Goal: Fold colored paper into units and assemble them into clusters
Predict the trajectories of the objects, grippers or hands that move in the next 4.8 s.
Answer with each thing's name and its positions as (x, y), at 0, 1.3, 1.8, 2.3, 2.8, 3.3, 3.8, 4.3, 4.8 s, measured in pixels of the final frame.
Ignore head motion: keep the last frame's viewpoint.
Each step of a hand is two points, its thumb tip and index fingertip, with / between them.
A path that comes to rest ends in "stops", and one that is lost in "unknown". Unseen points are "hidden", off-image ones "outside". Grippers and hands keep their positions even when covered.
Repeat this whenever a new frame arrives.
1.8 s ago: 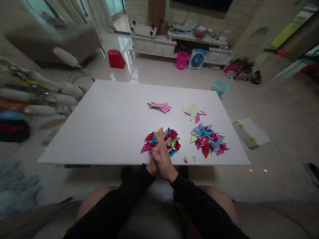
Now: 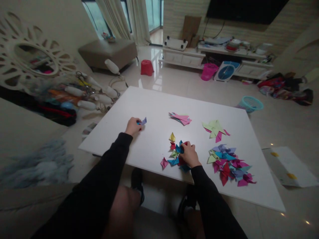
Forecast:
stack of pink and blue folded paper: (180, 119) (180, 119) (180, 119) (180, 119) (177, 117) (131, 115) (121, 126) (138, 122) (132, 121)
bunch of multicolored origami flowers: (177, 155) (176, 159) (176, 159) (130, 126) (132, 131) stops
left hand: (141, 128)/(142, 125) (136, 133)/(135, 131) (151, 159)/(157, 146) (131, 141)/(132, 131) (148, 148)/(151, 144) (129, 113)/(134, 114) (116, 116)/(113, 113) (133, 132)/(132, 125) unknown
right hand: (182, 154)/(181, 148) (163, 148)/(165, 134) (187, 159)/(191, 155) (139, 128)/(142, 123) (180, 121)/(180, 118) (129, 116)/(132, 117) (140, 109)/(143, 109) (151, 125)/(154, 120) (169, 149)/(171, 136)

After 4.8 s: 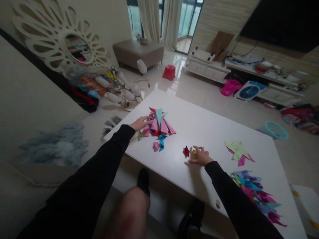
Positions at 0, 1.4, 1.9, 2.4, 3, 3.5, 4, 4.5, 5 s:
lavender paper crane: hidden hidden hidden hidden hidden (203, 137) (200, 136) (200, 136) (184, 132)
light green paper crane: hidden hidden hidden hidden (234, 180) (188, 146) (174, 140) (157, 133) (157, 133)
stack of green and magenta folded paper: (238, 151) (234, 148) (157, 101) (144, 116) stops
bunch of multicolored paper cranes: (257, 193) (257, 193) (257, 193) (257, 193) (249, 190) (198, 149) (162, 121) (152, 124) (152, 124)
right hand: (188, 160)/(191, 146) (228, 144)/(226, 145) (160, 113)/(157, 112) (186, 147)/(183, 144) (253, 202)/(261, 193) (199, 151)/(200, 147) (159, 117)/(163, 108) (206, 137)/(211, 134) (184, 137)/(186, 131)

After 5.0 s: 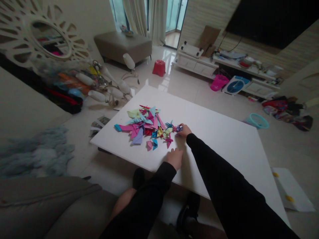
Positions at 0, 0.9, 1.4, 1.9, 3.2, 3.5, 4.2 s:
lavender paper crane: (177, 129) (150, 118) (150, 118) (150, 118) (150, 118) (160, 124) (189, 144)
left hand: (179, 156)/(182, 155) (135, 138)/(128, 131) (140, 136)/(130, 129) (141, 138)/(136, 131) (156, 131)/(157, 128) unknown
right hand: (178, 134)/(179, 127) (158, 119)/(160, 114) (156, 140)/(159, 139) (164, 148)/(165, 145) (196, 162)/(194, 163) (198, 161)/(196, 162) (203, 158)/(201, 159)

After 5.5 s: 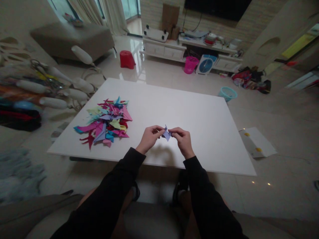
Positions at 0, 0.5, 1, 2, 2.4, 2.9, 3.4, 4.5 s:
lavender paper crane: (166, 134) (167, 134) (167, 134) (157, 140) (155, 141) stops
light green paper crane: (117, 124) (117, 124) (117, 124) (117, 124) (117, 124) (115, 124) (123, 119) (161, 129)
left hand: (166, 131)/(165, 131) (166, 130)/(165, 131) (163, 133)/(164, 133) (151, 139)/(154, 135) (143, 135)/(141, 130) (133, 130)/(125, 129) (126, 119)/(124, 117) (161, 128)/(160, 127)
right hand: (172, 134)/(169, 132) (171, 133)/(170, 130) (170, 134)/(169, 133) (172, 137)/(170, 136) (171, 137)/(169, 137) (170, 138)/(168, 138) (169, 138)/(167, 138) (164, 134)/(164, 135)

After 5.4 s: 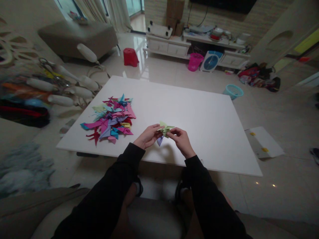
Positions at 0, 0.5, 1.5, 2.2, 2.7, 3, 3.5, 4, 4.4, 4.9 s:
light green paper crane: (165, 129) (165, 132) (166, 135) (170, 136) (166, 139) stops
left hand: (165, 127)/(163, 128) (166, 130)/(165, 129) (164, 128)/(164, 128) (157, 125)/(158, 126) (155, 124)/(156, 125) (154, 124)/(155, 125) (155, 125)/(156, 127) (145, 127)/(142, 126) (146, 134)/(139, 131) (139, 132)/(135, 132)
right hand: (166, 133)/(168, 133) (167, 134)/(168, 129) (168, 134)/(169, 134) (176, 135)/(175, 136) (172, 138)/(171, 138) stops

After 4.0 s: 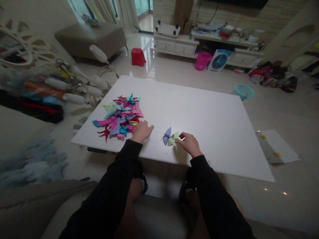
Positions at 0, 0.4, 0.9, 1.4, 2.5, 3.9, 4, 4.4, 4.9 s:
magenta paper crane: (131, 129) (131, 129) hidden hidden (171, 136) (175, 131) (175, 131) (175, 130) (183, 133)
left hand: (153, 126)/(149, 125) (153, 133)/(146, 130) (147, 130)/(143, 130) (143, 125)/(142, 128) (171, 128)/(172, 128) (172, 131)/(172, 132) (172, 132)/(172, 132) (171, 131)/(172, 131) (168, 128)/(168, 126)
right hand: (178, 140)/(179, 139) (179, 139)/(180, 139) (179, 139)/(179, 139) (179, 138)/(179, 139) (174, 135)/(173, 135) (174, 133)/(175, 129) (174, 133)/(175, 131) (178, 130)/(178, 131) (186, 133)/(186, 135)

